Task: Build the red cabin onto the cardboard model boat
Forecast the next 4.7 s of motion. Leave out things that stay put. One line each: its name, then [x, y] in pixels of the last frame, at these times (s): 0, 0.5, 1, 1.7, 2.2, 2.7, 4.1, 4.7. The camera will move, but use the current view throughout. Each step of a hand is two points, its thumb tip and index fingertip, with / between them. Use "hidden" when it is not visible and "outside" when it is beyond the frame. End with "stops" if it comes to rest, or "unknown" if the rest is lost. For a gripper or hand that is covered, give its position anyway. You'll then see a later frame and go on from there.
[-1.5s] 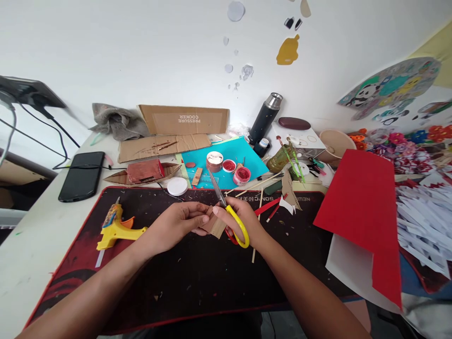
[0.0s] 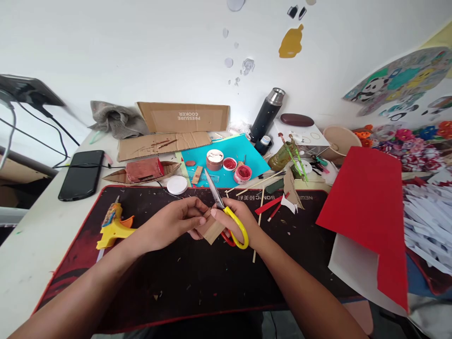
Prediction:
scissors with yellow and red handles: [224, 208] [223, 208] [226, 205] [222, 208] [227, 204] [221, 210] [226, 230] [215, 228]
small brown cardboard piece: [212, 228] [212, 228] [215, 227] [213, 230] [212, 222] [211, 230] [188, 178] [185, 169]
thin red-brown cardboard strip: hidden hidden [206, 219] [204, 221] [204, 213] [203, 220] [176, 180] [172, 172]
left hand: [210, 218]/[208, 218] [213, 220]/[208, 216] [207, 219]/[205, 226] [207, 229]/[205, 231] [204, 225]/[202, 227] [205, 231]/[202, 232] [184, 184]/[177, 187] [179, 177]/[176, 181]
right hand: [206, 212]/[214, 215] [205, 211]/[214, 214] [210, 208]/[217, 213] [205, 214]/[213, 217] [211, 207]/[216, 209] [205, 216]/[211, 215] [213, 234]/[209, 232] [204, 239]/[199, 226]

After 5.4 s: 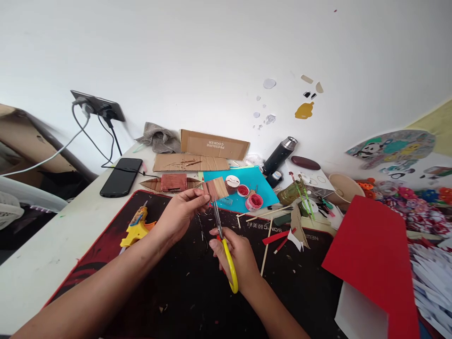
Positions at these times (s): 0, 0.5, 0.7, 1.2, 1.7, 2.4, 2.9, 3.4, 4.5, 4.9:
small brown cardboard piece: [217, 189] [218, 191] [219, 192] [220, 193] [222, 194] [223, 195] [222, 196] [225, 196] stops
thin red-brown cardboard strip: [206, 189] [208, 190] [209, 191] [210, 193] [211, 194] [212, 196] [211, 197] [215, 196] stops
left hand: [215, 196]/[206, 198] [216, 197]/[205, 193] [217, 198]/[206, 195] [218, 201]/[207, 197] [219, 203]/[207, 198] [220, 204]/[208, 199] [220, 204]/[207, 199] [223, 205]/[210, 200] stops
right hand: [207, 239]/[208, 237] [208, 238]/[208, 236] [208, 238]/[208, 235] [209, 237]/[209, 235] [209, 237]/[210, 236] [211, 235]/[216, 246] [214, 233]/[219, 245] [215, 234]/[218, 245] [211, 233]/[219, 245] [215, 231]/[222, 243]

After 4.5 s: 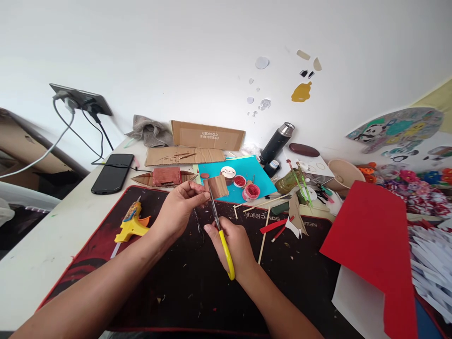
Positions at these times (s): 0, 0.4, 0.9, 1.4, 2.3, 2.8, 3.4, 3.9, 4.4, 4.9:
small brown cardboard piece: [218, 187] [218, 188] [218, 189] [221, 191] [223, 192] stops
thin red-brown cardboard strip: [207, 187] [207, 189] [207, 188] [209, 190] [212, 192] [213, 193] stops
left hand: [217, 196]/[203, 192] [216, 196]/[204, 193] [217, 198]/[203, 193] [219, 200]/[204, 195] [221, 201]/[207, 197] [221, 202]/[208, 197] [220, 203]/[207, 197] stops

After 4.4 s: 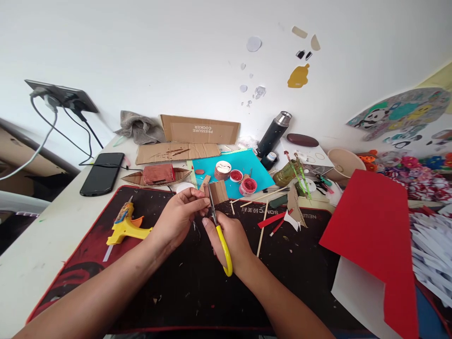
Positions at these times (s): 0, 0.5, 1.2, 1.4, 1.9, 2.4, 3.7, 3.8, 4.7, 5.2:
scissors with yellow and red handles: [217, 225] [216, 224] [216, 227] [216, 227] [215, 227] [223, 233] [207, 230] stops
thin red-brown cardboard strip: [206, 192] [206, 193] [204, 198] [205, 197] [202, 196] [183, 183] [211, 200] [211, 199] [209, 207] [210, 204]
thin red-brown cardboard strip: hidden hidden hidden hidden [204, 195] [184, 182] [213, 198] [213, 198] [211, 206] [211, 203]
left hand: [216, 204]/[203, 198] [215, 203]/[202, 197] [212, 205]/[203, 202] [210, 205]/[203, 201] [208, 204]/[200, 202] [188, 189]/[178, 187] [216, 204]/[207, 212] [215, 204]/[205, 212] [209, 207]/[200, 214] [210, 207]/[207, 201]
right hand: [201, 220]/[209, 230] [206, 220]/[208, 230] [207, 224]/[209, 236] [206, 225]/[210, 236] [206, 224]/[212, 237] [210, 244]/[226, 237] [214, 190]/[217, 200] [216, 191]/[217, 201] [211, 208]/[209, 205] [215, 204]/[212, 205]

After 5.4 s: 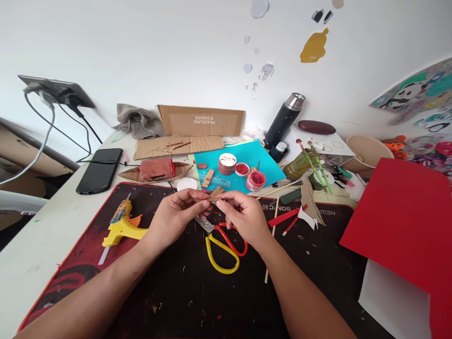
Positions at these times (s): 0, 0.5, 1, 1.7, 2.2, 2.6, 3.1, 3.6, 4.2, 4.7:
small brown cardboard piece: [216, 192] [216, 192] [216, 192] [216, 192] [216, 192] [216, 192] [219, 197] [230, 174] [263, 148] [263, 148]
thin red-brown cardboard strip: [213, 199] [212, 199] [211, 202] [213, 202] [209, 204] [198, 188] [206, 190] [201, 187] [205, 190] [208, 194]
thin red-brown cardboard strip: [215, 198] [214, 199] [213, 202] [216, 202] [211, 204] [201, 188] [208, 189] [203, 186] [207, 189] [211, 194]
left hand: [214, 203]/[209, 201] [212, 200]/[208, 200] [217, 206]/[211, 202] [210, 203]/[205, 199] [211, 206]/[214, 205] [201, 189]/[200, 185] [204, 192]/[204, 189] [198, 189]/[198, 187] [204, 192]/[205, 191] [206, 196]/[209, 196]
right hand: [217, 201]/[215, 203] [217, 201]/[215, 203] [217, 197]/[220, 208] [219, 196]/[222, 208] [216, 202]/[216, 209] [224, 194]/[227, 190] [217, 204]/[227, 194] [234, 171]/[237, 175] [216, 185]/[218, 183] [212, 194]/[215, 194]

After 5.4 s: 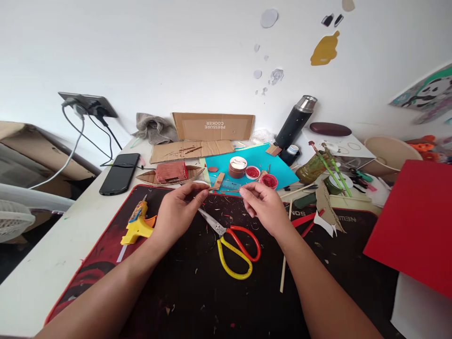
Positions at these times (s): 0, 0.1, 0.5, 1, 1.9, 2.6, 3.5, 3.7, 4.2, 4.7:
thin red-brown cardboard strip: [211, 190] [212, 192] [219, 208] [217, 205] [224, 203] stops
thin red-brown cardboard strip: [235, 191] [234, 190] [232, 198] [229, 200] [235, 200] [233, 200] [234, 205] stops
left hand: [208, 190]/[208, 190] [209, 193]/[209, 192] [220, 207]/[220, 208] [215, 204]/[214, 206] [219, 204]/[222, 203] [216, 204]/[217, 204] [200, 213]/[201, 211] [206, 226]/[217, 223] [186, 196]/[191, 185] [172, 179]/[168, 159]
right hand: [238, 188]/[240, 194] [240, 186]/[241, 192] [237, 190]/[238, 195] [234, 194]/[236, 198] [241, 197]/[240, 193] [238, 201]/[236, 193] [242, 191]/[238, 190] [240, 192]/[236, 192] [237, 195]/[232, 194] [234, 196]/[231, 196]

